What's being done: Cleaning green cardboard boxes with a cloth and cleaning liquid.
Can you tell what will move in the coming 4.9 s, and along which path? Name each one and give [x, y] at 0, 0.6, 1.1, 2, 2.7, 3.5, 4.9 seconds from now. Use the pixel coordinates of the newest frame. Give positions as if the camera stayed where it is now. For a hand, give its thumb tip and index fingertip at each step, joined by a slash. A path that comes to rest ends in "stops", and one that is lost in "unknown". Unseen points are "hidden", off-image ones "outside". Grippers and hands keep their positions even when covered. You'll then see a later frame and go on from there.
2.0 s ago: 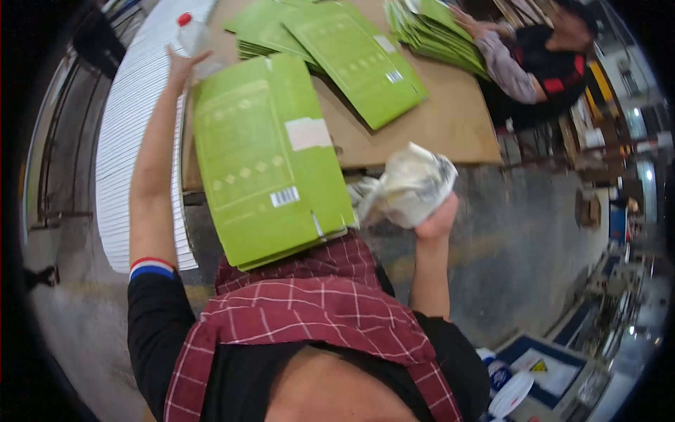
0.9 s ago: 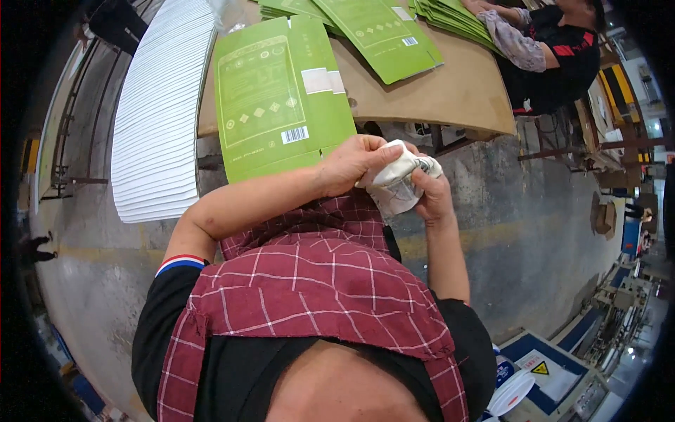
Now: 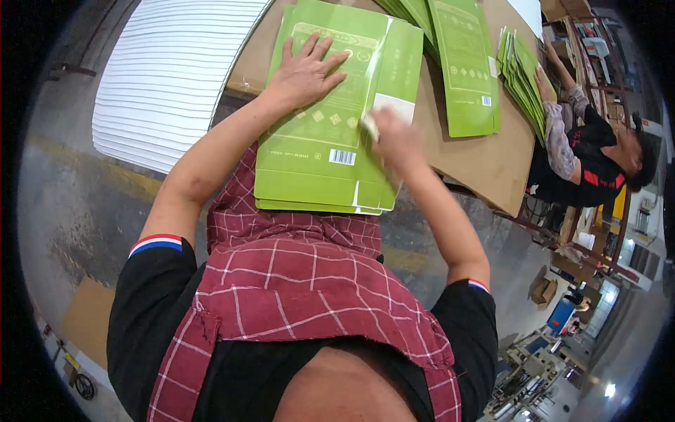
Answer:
white cleaning cloth: [369, 127] [361, 173] [365, 162] [366, 145] [367, 151] [379, 121] [419, 165]
right hand: [376, 129]/[373, 116] [361, 169]/[367, 155] [372, 162]/[369, 145] [377, 149]/[379, 137] [377, 153]/[379, 144] [383, 116]/[385, 110] [463, 122]/[457, 119]

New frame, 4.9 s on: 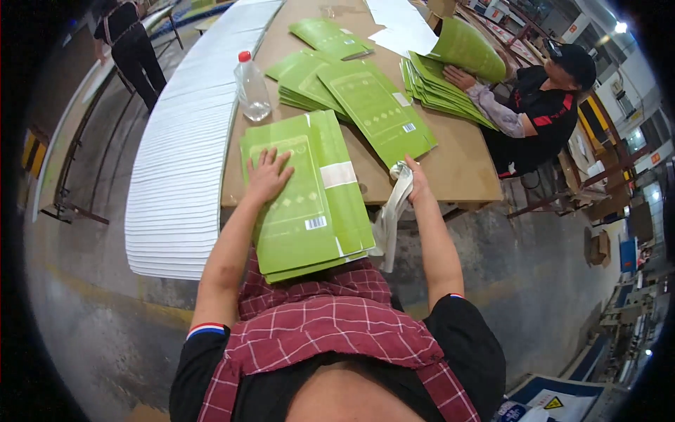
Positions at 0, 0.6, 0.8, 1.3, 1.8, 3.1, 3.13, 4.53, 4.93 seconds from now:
white cleaning cloth: [392, 211] [342, 257] [358, 285] [335, 227] [360, 190] [342, 247] [344, 249] [376, 203] [392, 186]
flat green cardboard box: [378, 111] [331, 166] [298, 174] [304, 195] [303, 206] [308, 198] [309, 198] [293, 191] [297, 191]
right hand: [404, 156]/[399, 157] [335, 238]/[331, 239] [343, 278]/[340, 276] [329, 226]/[321, 218] [314, 135]/[311, 133] [351, 240]/[337, 234] [353, 249]/[339, 242] [371, 162]/[375, 169] [393, 124]/[393, 134]

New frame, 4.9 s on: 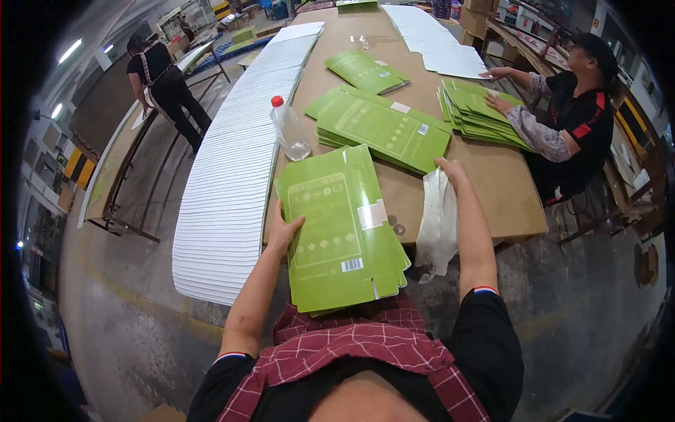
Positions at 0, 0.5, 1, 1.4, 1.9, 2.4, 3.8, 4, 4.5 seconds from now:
white cleaning cloth: [437, 219] [428, 214] [415, 232] [384, 312] [425, 237] [375, 264] [389, 243] [383, 209] [357, 265]
flat green cardboard box: [386, 127] [378, 127] [363, 141] [338, 205] [325, 224] hidden [340, 233] stops
left hand: [302, 219]/[280, 198] [303, 219]/[282, 200] [303, 213]/[303, 205] [292, 197]/[299, 189] [289, 213]/[286, 206] unknown
right hand: [434, 155]/[436, 165] [422, 151]/[420, 151] [425, 191]/[428, 178] [371, 295]/[370, 292] [439, 200]/[438, 175] [380, 274]/[365, 265] [376, 216]/[371, 211] [355, 166]/[354, 166] [351, 253]/[349, 248]

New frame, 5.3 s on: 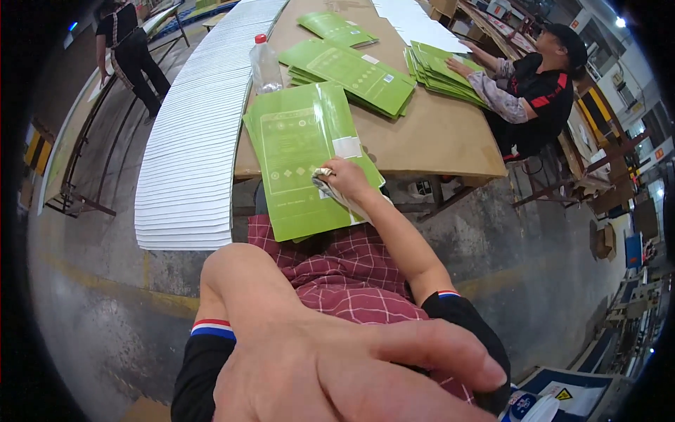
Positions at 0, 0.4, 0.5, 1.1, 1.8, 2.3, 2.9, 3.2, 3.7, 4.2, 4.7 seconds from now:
white cleaning cloth: [329, 188] [332, 188] [331, 188] [359, 205] [445, 132] [468, 62] [409, 134] [412, 133] [398, 160] [411, 140] [407, 159]
left hand: [440, 301]/[427, 294] [398, 367]/[401, 408] outside [331, 137]/[330, 102] [299, 137]/[289, 122] [296, 140]/[284, 126] [296, 146]/[285, 131] [297, 139]/[286, 127] [298, 138]/[285, 126] [302, 140]/[292, 126] unknown
right hand: [320, 178]/[324, 172] [323, 181]/[326, 175] [323, 180]/[325, 175] [327, 181]/[325, 179] [480, 65]/[468, 59] [525, 14]/[515, 6] [331, 121]/[331, 119] [321, 106]/[322, 104] [356, 208]/[346, 202] [325, 113]/[324, 109] [406, 129]/[405, 141]

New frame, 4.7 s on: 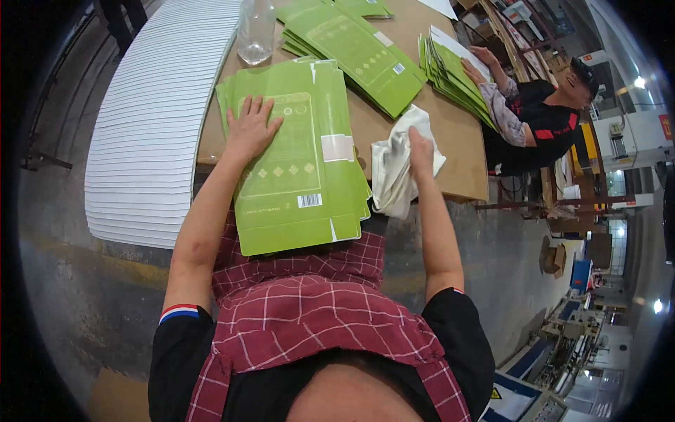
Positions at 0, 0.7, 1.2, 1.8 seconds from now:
white cleaning cloth: [399, 164] [394, 151] [387, 138] [387, 125]
flat green cardboard box: [361, 57] [368, 50] [362, 37] [374, 39]
right hand: [406, 131]/[401, 143] [403, 93]/[399, 95] [385, 70]/[369, 78] [402, 67]/[389, 66]

